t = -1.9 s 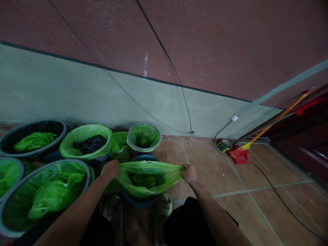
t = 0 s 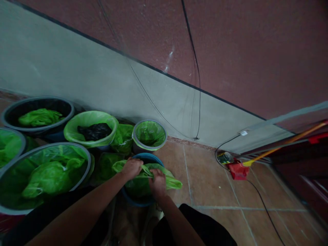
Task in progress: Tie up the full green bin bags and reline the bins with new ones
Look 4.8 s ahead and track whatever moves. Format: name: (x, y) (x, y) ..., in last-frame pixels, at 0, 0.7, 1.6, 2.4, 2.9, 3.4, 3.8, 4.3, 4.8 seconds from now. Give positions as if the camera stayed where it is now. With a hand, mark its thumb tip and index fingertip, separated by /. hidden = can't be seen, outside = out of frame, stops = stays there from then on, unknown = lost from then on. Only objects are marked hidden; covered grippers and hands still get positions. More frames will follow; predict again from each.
filled green bin bag with white drawstring: (143, 180) (143, 182) (149, 180) (154, 174) (151, 170) (152, 179) (148, 173) (149, 181) (147, 175)
left hand: (140, 167)/(141, 169) (143, 169)/(145, 169) (149, 162)/(162, 153) (158, 159)/(158, 166) (151, 146)/(151, 148) (162, 161)/(160, 167) (168, 178)/(166, 182) (162, 153)/(158, 165) (158, 153)/(156, 159)
right hand: (152, 178)/(149, 172) (155, 169)/(151, 168) (168, 149)/(165, 154) unknown

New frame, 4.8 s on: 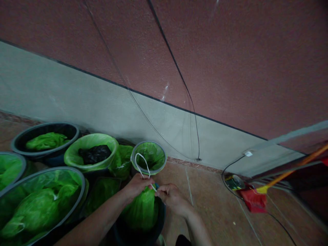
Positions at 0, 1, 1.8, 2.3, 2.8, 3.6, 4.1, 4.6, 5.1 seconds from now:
filled green bin bag with white drawstring: (142, 208) (140, 218) (141, 214) (137, 212) (138, 209) (139, 212) (140, 216) (140, 215) (140, 213)
left hand: (155, 180)/(153, 188) (153, 192)/(155, 198) (153, 187)/(150, 194) (141, 185)/(141, 189) (141, 180)/(137, 188) (155, 190)/(153, 191) (156, 192)/(155, 197) (156, 186)/(154, 189) (153, 188)/(150, 188)
right hand: (157, 193)/(158, 202) (148, 193)/(148, 196) (159, 184)/(156, 187) (161, 185)/(160, 194) unknown

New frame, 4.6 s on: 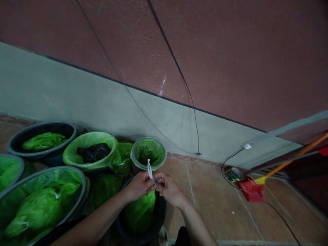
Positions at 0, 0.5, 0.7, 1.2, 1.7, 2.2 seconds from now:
left hand: (156, 182)/(155, 185) (153, 183)/(151, 184) (152, 185)/(151, 185) (149, 185)/(153, 185) (151, 182)/(155, 181) (157, 182)/(155, 183)
right hand: (153, 187)/(153, 183) (155, 186)/(154, 190) (155, 188)/(153, 191) (155, 190)/(152, 193) (154, 184)/(152, 189) (155, 184)/(154, 187)

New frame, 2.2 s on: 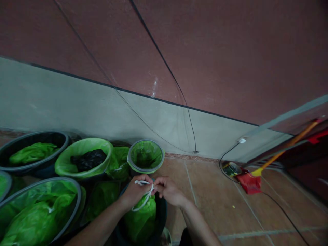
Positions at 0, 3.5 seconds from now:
filled green bin bag with white drawstring: (140, 215) (131, 195)
left hand: (155, 186)/(152, 186) (140, 189)/(145, 186)
right hand: (152, 187)/(152, 191) (139, 193)/(137, 190)

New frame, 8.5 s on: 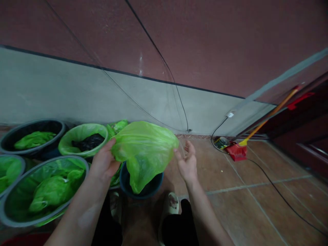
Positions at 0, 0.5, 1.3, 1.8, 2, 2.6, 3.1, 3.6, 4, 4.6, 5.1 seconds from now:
empty green bin bag: (145, 150) (144, 149) (152, 154) (161, 156) (159, 162) (151, 161) (148, 159) (145, 155) (133, 160) (133, 174) (132, 173)
left hand: (120, 139)/(125, 135) (128, 139)/(137, 139) (159, 163)/(156, 168) (156, 172)/(159, 164) (157, 162)/(159, 161) (136, 140)/(133, 141) (136, 141)/(134, 139) (115, 134)/(111, 131) (109, 133)/(111, 129) (107, 134)/(109, 130) (102, 135)/(107, 130)
right hand: (175, 149)/(185, 141) (138, 169)/(142, 156) (170, 142)/(161, 143) (175, 144)/(174, 144) (165, 150)/(163, 147) (172, 146)/(172, 146) (172, 147)/(175, 151) (174, 151)/(178, 152) (177, 151)/(178, 136) (175, 150)/(168, 148) (174, 160)/(167, 159)

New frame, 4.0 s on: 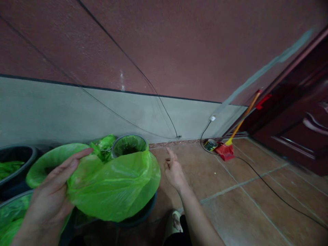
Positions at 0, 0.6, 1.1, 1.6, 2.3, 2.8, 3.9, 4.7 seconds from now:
empty green bin bag: (117, 186) (119, 201) (118, 200) (125, 187) (150, 176) (156, 189) (173, 179) (169, 177)
left hand: (85, 161)/(89, 153) (85, 160)/(88, 153) (80, 161)/(85, 154) (72, 160)/(70, 159) (96, 164)/(93, 165) (137, 176)/(139, 180) (130, 177)/(134, 178) (111, 167)/(111, 165)
right hand: (167, 164)/(166, 147) (164, 164)/(157, 163) (165, 174)/(157, 174) (185, 154)/(186, 155) (204, 151)/(204, 154) (137, 178)/(135, 173) (220, 156)/(218, 157) (222, 159)/(222, 160)

